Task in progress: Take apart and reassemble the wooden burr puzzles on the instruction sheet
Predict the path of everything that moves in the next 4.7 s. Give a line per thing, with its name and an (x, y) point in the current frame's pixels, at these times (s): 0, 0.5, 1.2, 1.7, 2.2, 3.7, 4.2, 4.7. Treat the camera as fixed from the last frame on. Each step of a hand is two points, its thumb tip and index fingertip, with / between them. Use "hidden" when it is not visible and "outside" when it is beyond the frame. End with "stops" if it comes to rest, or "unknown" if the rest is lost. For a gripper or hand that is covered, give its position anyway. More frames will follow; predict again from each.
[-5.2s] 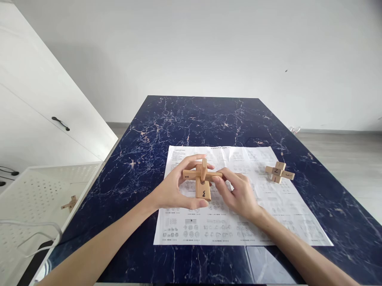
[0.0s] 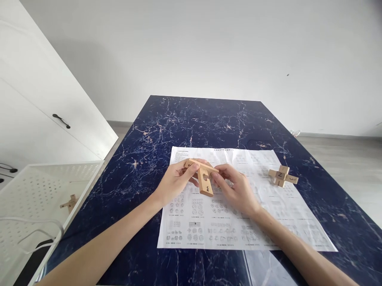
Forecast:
flat slotted wooden slat: (202, 165) (202, 165) (196, 174) (198, 184) hidden (165, 164) (170, 166) (170, 166)
flat notched wooden slat: (217, 178) (215, 173) (215, 173) (210, 178) (213, 177) (171, 155) (173, 158) (173, 158)
flat wooden slat marked 3: (205, 181) (209, 186) (223, 160) (213, 170) hidden (178, 150) (182, 153) (182, 153)
notched wooden block: (282, 175) (282, 175) (282, 175) (282, 175) (282, 175) (281, 173) (226, 171) (208, 180)
notched wooden block: (290, 178) (290, 178) (290, 178) (290, 178) (290, 178) (289, 175) (220, 171) (213, 174)
notched wooden block marked 2: (280, 175) (280, 175) (280, 175) (280, 175) (280, 175) (279, 172) (225, 168) (202, 173)
left hand: (202, 163)/(209, 165) (201, 166)/(204, 162) (200, 164)/(197, 166) (204, 178)/(199, 166) (210, 186)/(217, 174) (200, 173)/(203, 167) (215, 192)/(212, 161) (213, 192)/(210, 160)
right hand: (213, 173)/(212, 175) (211, 174)/(203, 188) (222, 163)/(225, 175) (219, 168)/(215, 169) (221, 166)/(219, 164) (290, 180)/(286, 173) (241, 169)/(233, 169) (212, 182)/(210, 184)

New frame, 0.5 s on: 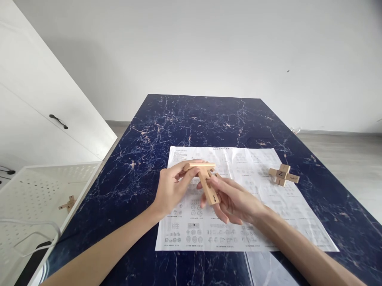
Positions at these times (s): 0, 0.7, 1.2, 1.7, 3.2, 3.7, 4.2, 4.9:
flat slotted wooden slat: (201, 166) (195, 176) (197, 185) hidden (162, 165) (168, 168) stops
flat notched wooden slat: (214, 175) (214, 175) (209, 180) (212, 178) (168, 156) (172, 159) stops
flat wooden slat marked 3: (208, 188) (222, 161) (212, 171) hidden (176, 151) (180, 154) stops
notched wooden block: (282, 174) (282, 174) (282, 174) (282, 174) (282, 173) (225, 172) (207, 182) (212, 182)
notched wooden block: (291, 177) (291, 177) (291, 177) (291, 177) (290, 176) (219, 173) (212, 175) (216, 174)
notched wooden block marked 2: (281, 174) (281, 174) (281, 174) (281, 174) (280, 172) (225, 169) (201, 175) (208, 173)
left hand: (200, 167)/(203, 163) (199, 166)/(196, 168) (203, 180)/(198, 167) (209, 188)/(216, 175) (199, 175)/(202, 168) (214, 194)/(211, 162) (212, 194)/(208, 161) (217, 193)/(212, 165)
right hand: (210, 176)/(202, 190) (222, 163)/(224, 176) (218, 169)/(214, 169) (221, 167)/(218, 165) (291, 181)/(286, 173) (241, 170)/(232, 170) (211, 183)/(209, 185) (215, 183)/(215, 181)

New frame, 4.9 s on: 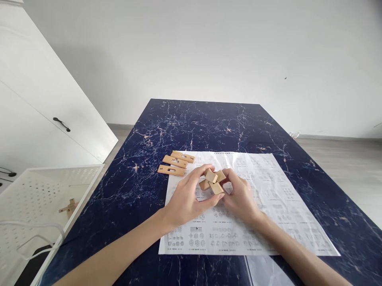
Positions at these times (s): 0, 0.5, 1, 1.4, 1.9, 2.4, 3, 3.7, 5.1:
notched wooden block: (219, 177) (217, 182) (207, 190) (207, 191) (206, 190) (204, 187) (202, 182) (206, 186) (204, 183)
notched wooden block marked 2: (211, 176) (210, 178) (221, 189) (223, 189) (221, 187) (217, 183) (211, 174) (218, 186) (217, 178)
left hand: (220, 195)/(215, 168) (219, 202)/(217, 172) (220, 207)/(221, 174) (221, 209)/(221, 174) (222, 208)/(219, 175) (219, 207)/(218, 176) (214, 190)/(214, 176) (206, 171)/(212, 179) (222, 195)/(216, 169)
right hand: (217, 186)/(218, 184) (217, 186)/(211, 185) (220, 187)/(212, 181) (222, 187)/(214, 181) (221, 188)/(212, 183) (219, 188)/(212, 185) (212, 190)/(215, 191) (216, 186)/(209, 181) (216, 176)/(204, 178)

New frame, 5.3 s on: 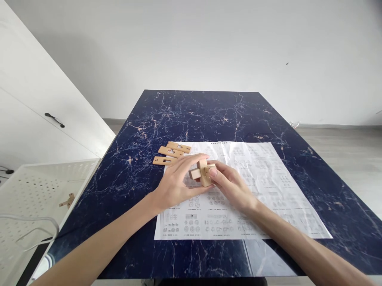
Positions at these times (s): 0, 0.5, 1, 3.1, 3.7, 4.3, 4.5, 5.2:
notched wooden block: (204, 172) (205, 175) (203, 175) (231, 199) (163, 177) stops
notched wooden block: (195, 173) (195, 176) (194, 175) hidden (200, 195) (214, 217) (211, 220) (161, 223)
notched wooden block marked 2: (211, 169) (211, 172) (209, 172) hidden (216, 195) (210, 217) (204, 221) (170, 241)
left hand: (214, 185)/(210, 159) (214, 187)/(211, 162) (213, 189)/(210, 162) (247, 228)/(240, 164) (176, 182)/(160, 165) (208, 215)/(200, 232) (205, 226)/(197, 238) (167, 247)/(165, 259)
right hand: (208, 170)/(196, 166) (207, 174)/(197, 168) (207, 172)/(195, 169) (225, 167)/(203, 178) (220, 178)/(212, 196) (225, 218)/(218, 228) (211, 229)/(215, 236) (177, 221)/(177, 218)

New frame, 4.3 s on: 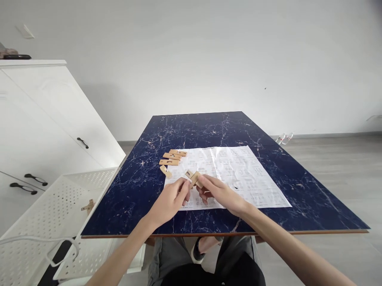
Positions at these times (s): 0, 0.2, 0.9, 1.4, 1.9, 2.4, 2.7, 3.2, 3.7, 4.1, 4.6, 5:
notched wooden block: (193, 180) (192, 182) (164, 186) (159, 180) (155, 177) (161, 179) stops
notched wooden block marked 2: (189, 176) (187, 178) (169, 191) (164, 181) (175, 168) (172, 171) stops
left hand: (191, 181)/(189, 197) (190, 187)/(187, 200) (166, 188)/(166, 206) (154, 177)/(157, 193) (159, 179)/(154, 193) (156, 186)/(152, 197) (150, 189)/(148, 198) (148, 192)/(145, 202) stops
right hand: (197, 175)/(199, 191) (191, 185)/(197, 195) (175, 192)/(175, 192) (173, 186)/(169, 186) (176, 170)/(181, 172) (192, 173)/(190, 176) (220, 182)/(218, 187) (229, 188)/(227, 190) stops

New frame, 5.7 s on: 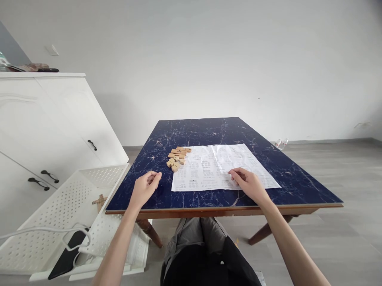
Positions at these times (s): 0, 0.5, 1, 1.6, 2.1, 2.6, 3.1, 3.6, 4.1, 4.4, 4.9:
flat slotted wooden slat: (176, 156) (176, 156) (176, 156) (176, 156) (176, 156) (178, 155) (180, 154) (182, 154) (191, 156) (197, 157) (209, 160)
flat notched wooden slat: (178, 152) (178, 152) (178, 152) (178, 152) (178, 152) (178, 152) (183, 149) (183, 150) (180, 150) (185, 151) (213, 160)
flat wooden slat marked 3: (183, 149) (183, 149) (183, 149) (183, 149) (183, 149) (183, 149) (186, 148) (186, 148) (186, 148) (191, 149) (217, 158)
left hand: (163, 174)/(159, 183) (164, 174)/(159, 183) (163, 173)/(160, 182) (186, 165)/(184, 161) (182, 162)/(182, 153) (195, 160)/(186, 152) (197, 158)/(188, 151) (197, 162)/(194, 156) (198, 155)/(194, 150) (204, 158)/(200, 151) (231, 178)/(227, 165)

